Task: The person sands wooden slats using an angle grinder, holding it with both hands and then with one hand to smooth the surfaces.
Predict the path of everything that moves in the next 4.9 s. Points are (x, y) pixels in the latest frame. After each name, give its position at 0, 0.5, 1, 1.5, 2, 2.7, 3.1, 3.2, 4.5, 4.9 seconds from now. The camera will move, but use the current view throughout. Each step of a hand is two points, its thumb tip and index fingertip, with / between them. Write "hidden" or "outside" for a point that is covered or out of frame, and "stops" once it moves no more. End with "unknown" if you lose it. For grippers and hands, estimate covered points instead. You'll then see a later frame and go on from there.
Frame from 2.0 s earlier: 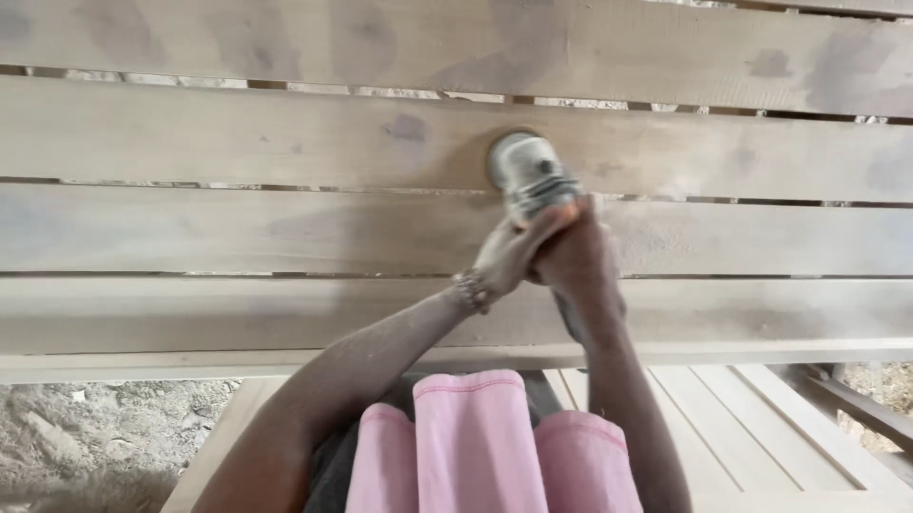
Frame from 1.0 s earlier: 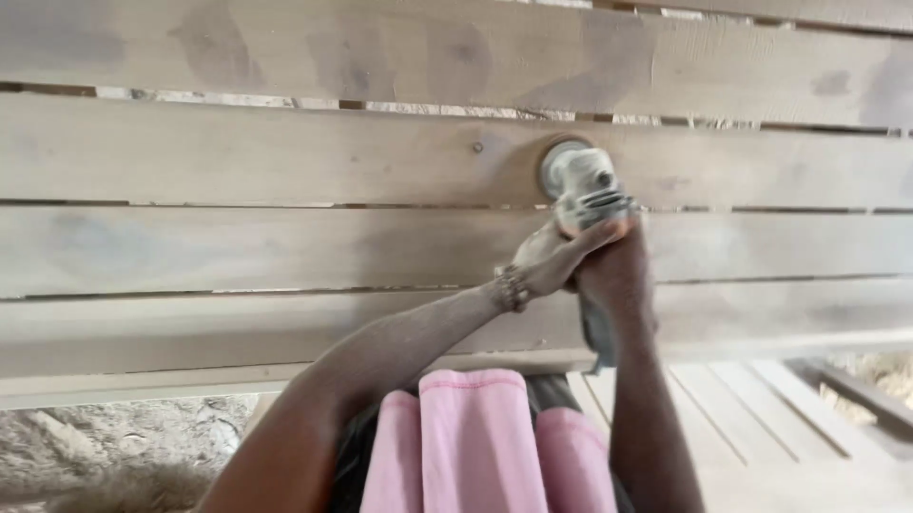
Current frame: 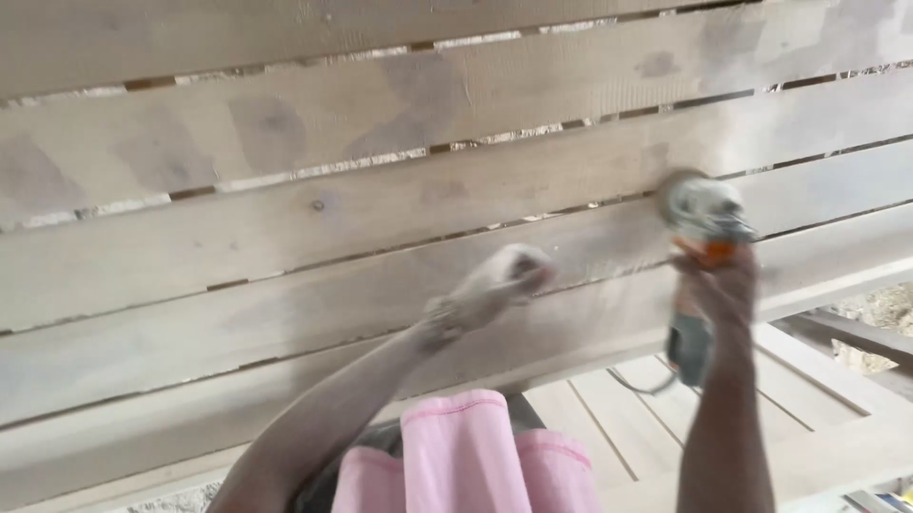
orange and gray angle grinder: (710, 252) (602, 354) (461, 282) (471, 244) (572, 238) (615, 226) (526, 217) (539, 206) (790, 168) (810, 169)
left hand: (547, 275)/(549, 267) (196, 319)/(239, 305) (438, 327)/(453, 312) (454, 255)/(473, 240) (580, 239)/(580, 233) (619, 225)/(616, 205) (522, 217)/(544, 199) (548, 204)/(562, 189) (825, 169)/(783, 161) (830, 169)/(792, 166)
right hand: (668, 256)/(710, 227) (573, 363)/(612, 334) (453, 308)/(479, 269) (448, 269)/(479, 235) (554, 258)/(592, 230) (597, 253)/(621, 211) (531, 235)/(551, 202) (539, 233)/(560, 198) (768, 192)/(790, 162) (785, 186)/(791, 161)

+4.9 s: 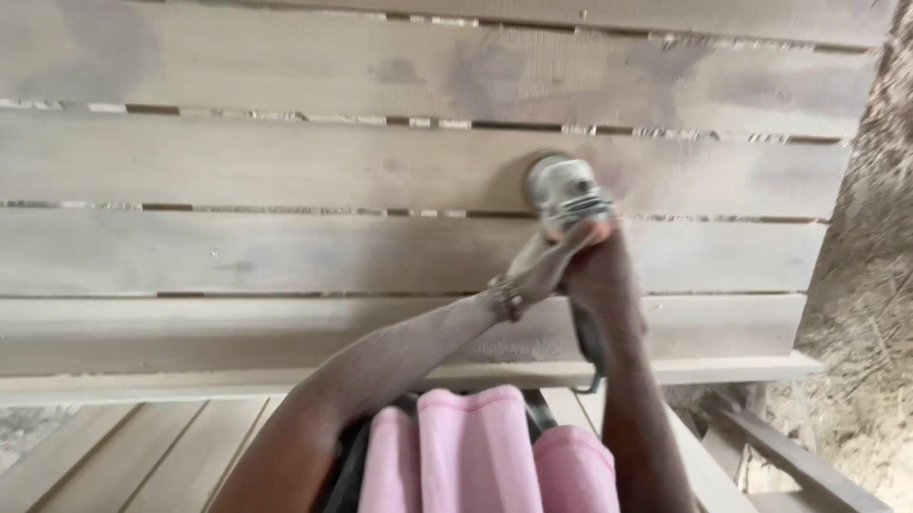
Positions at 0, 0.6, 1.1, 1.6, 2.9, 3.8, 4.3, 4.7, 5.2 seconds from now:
orange and gray angle grinder: (582, 228) (561, 220) (373, 228) (663, 233) (638, 221) (715, 234) (661, 218) (701, 240) (623, 239)
left hand: (587, 230)/(592, 226) (341, 218)/(342, 215) (234, 158)/(197, 133) (243, 169)/(167, 139) (241, 175)/(172, 139) (235, 180)/(167, 141) (242, 173)/(171, 135) (236, 178)/(172, 136) (237, 169)/(170, 127)
right hand: (545, 240)/(561, 215) (528, 222)/(543, 198) (372, 256)/(399, 218) (633, 251)/(657, 221) (618, 250)/(648, 218) (672, 247)/(693, 216) (637, 246)/(664, 209) (666, 250)/(691, 214) (614, 259)/(638, 222)

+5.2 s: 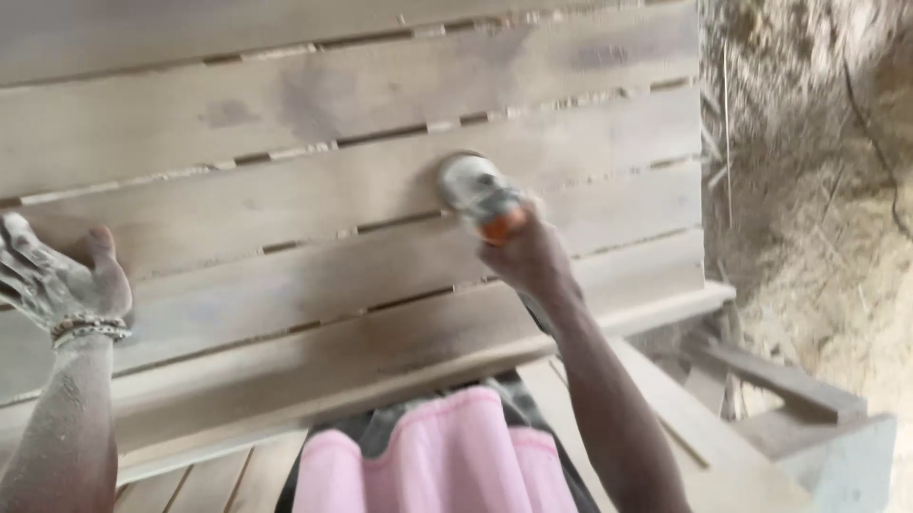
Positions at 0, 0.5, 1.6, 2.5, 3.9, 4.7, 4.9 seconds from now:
orange and gray angle grinder: (502, 225) (651, 206) (674, 185) (630, 182) (621, 188) (671, 205) (693, 186)
left hand: (107, 251)/(18, 227) (126, 240)/(47, 251) (195, 208)/(105, 220) (196, 213)/(108, 222) (206, 212)/(119, 225) (198, 210)/(139, 241) (192, 209)/(118, 233)
right hand: (498, 247)/(513, 206) (625, 229)/(649, 192) (645, 211)/(647, 169) (624, 209)/(649, 169) (616, 214)/(626, 176) (659, 221)/(684, 185) (664, 203)/(679, 170)

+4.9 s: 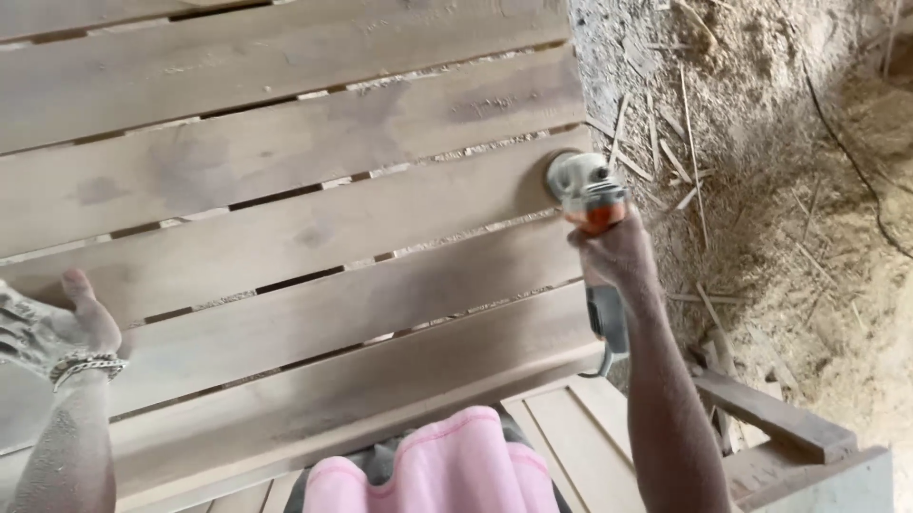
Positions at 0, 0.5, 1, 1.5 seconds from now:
orange and gray angle grinder: (601, 217) (484, 216) (607, 213) (241, 290)
left hand: (69, 265)/outside (77, 274)/outside (86, 265)/outside (82, 280)/(19, 251)
right hand: (571, 235)/(587, 199) (482, 246)/(480, 209) (573, 236)/(601, 201) (231, 326)/(264, 274)

